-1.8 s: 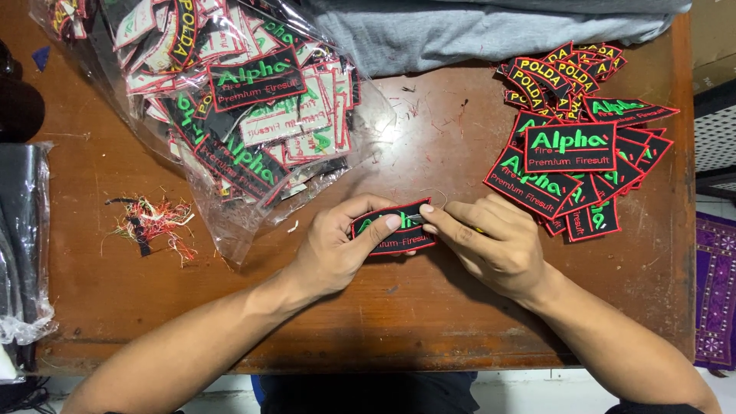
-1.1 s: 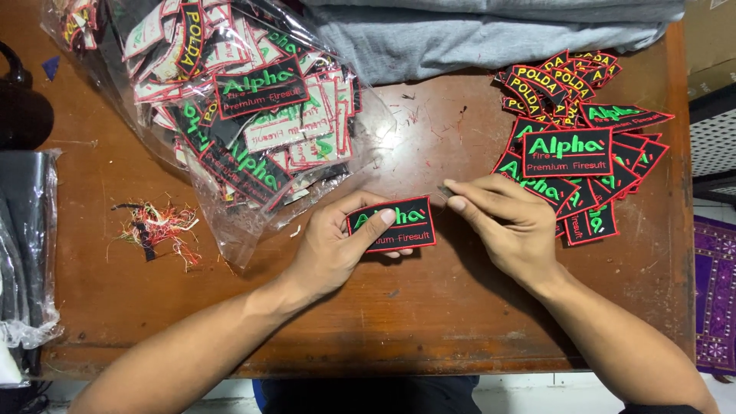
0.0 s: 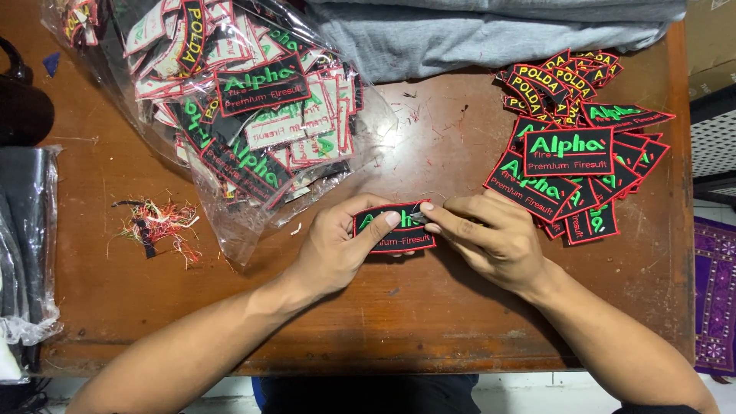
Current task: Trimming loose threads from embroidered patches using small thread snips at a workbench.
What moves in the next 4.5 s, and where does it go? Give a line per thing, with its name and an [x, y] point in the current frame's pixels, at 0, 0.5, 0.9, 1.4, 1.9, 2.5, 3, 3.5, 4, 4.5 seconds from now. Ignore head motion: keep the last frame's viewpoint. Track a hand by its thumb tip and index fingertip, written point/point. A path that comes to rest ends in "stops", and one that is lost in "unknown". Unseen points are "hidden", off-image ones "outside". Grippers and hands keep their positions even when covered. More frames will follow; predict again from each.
black and red Alpha embroidered patch: [394, 229] [394, 228] [397, 231] [395, 232] [394, 230] [396, 235] [402, 249] [401, 242] [401, 242] [399, 233]
small black and yellow thread snips: [435, 222] [439, 223] [447, 216] [455, 212] [469, 201] [474, 184] [454, 221] [476, 211] [486, 203] [488, 194]
left hand: [399, 219]/[409, 214] [397, 219]/[408, 216] [399, 217]/[409, 214] [405, 221]/[413, 218] [401, 220]/[409, 215] [400, 225]/[410, 220] [407, 236]/[419, 235] [406, 234]/[420, 231] [408, 236]/[420, 234] [400, 226]/[412, 221]
right hand: [432, 224]/[422, 212] [431, 225]/[420, 214] [436, 214]/[430, 205] [441, 212]/[432, 202] [450, 206]/[446, 184] [466, 196]/[444, 181] [427, 242]/[426, 187] [431, 227]/[434, 173] [447, 194]/[441, 191] [459, 184]/[453, 204]

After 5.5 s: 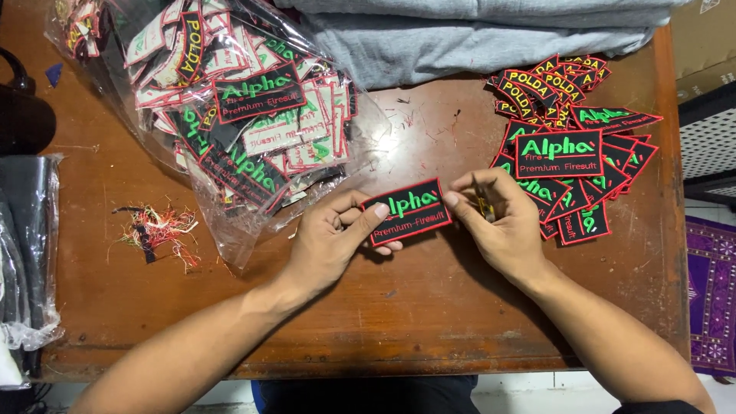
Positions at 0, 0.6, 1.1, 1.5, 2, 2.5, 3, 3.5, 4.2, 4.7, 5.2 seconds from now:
black and red Alpha embroidered patch: [406, 213] [400, 197] [410, 200] [406, 207] [406, 202] [407, 204] [409, 206] [414, 205] [411, 204] stops
small black and yellow thread snips: [483, 200] [482, 181] [430, 215] [432, 227] [436, 228] [435, 225] [433, 225] [433, 227] [433, 226] [433, 227] [441, 230]
left hand: [384, 213]/[390, 214] [366, 200]/[387, 194] [383, 218]/[400, 200] [392, 234]/[401, 203] [385, 220]/[389, 202] [389, 219]/[402, 204] [395, 223]/[403, 212] [384, 210]/[408, 209] [395, 230]/[412, 207] [397, 231]/[415, 209] [397, 234]/[411, 216]
right hand: [451, 196]/[457, 183] [462, 185]/[472, 153] [430, 221]/[423, 200] [426, 227]/[416, 207] [430, 227]/[422, 211] stops

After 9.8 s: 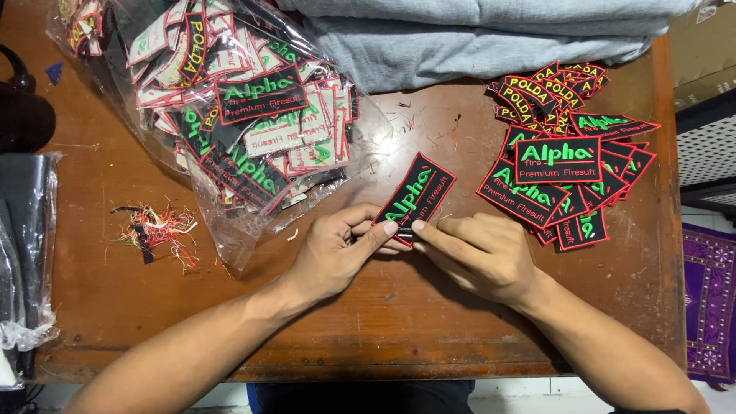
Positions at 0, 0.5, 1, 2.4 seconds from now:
small black and yellow thread snips: [428, 239] [434, 230] [439, 233] [443, 245]
left hand: [395, 227]/[406, 223] [397, 231]/[405, 222] [396, 231]/[406, 224] [404, 245]/[409, 243]

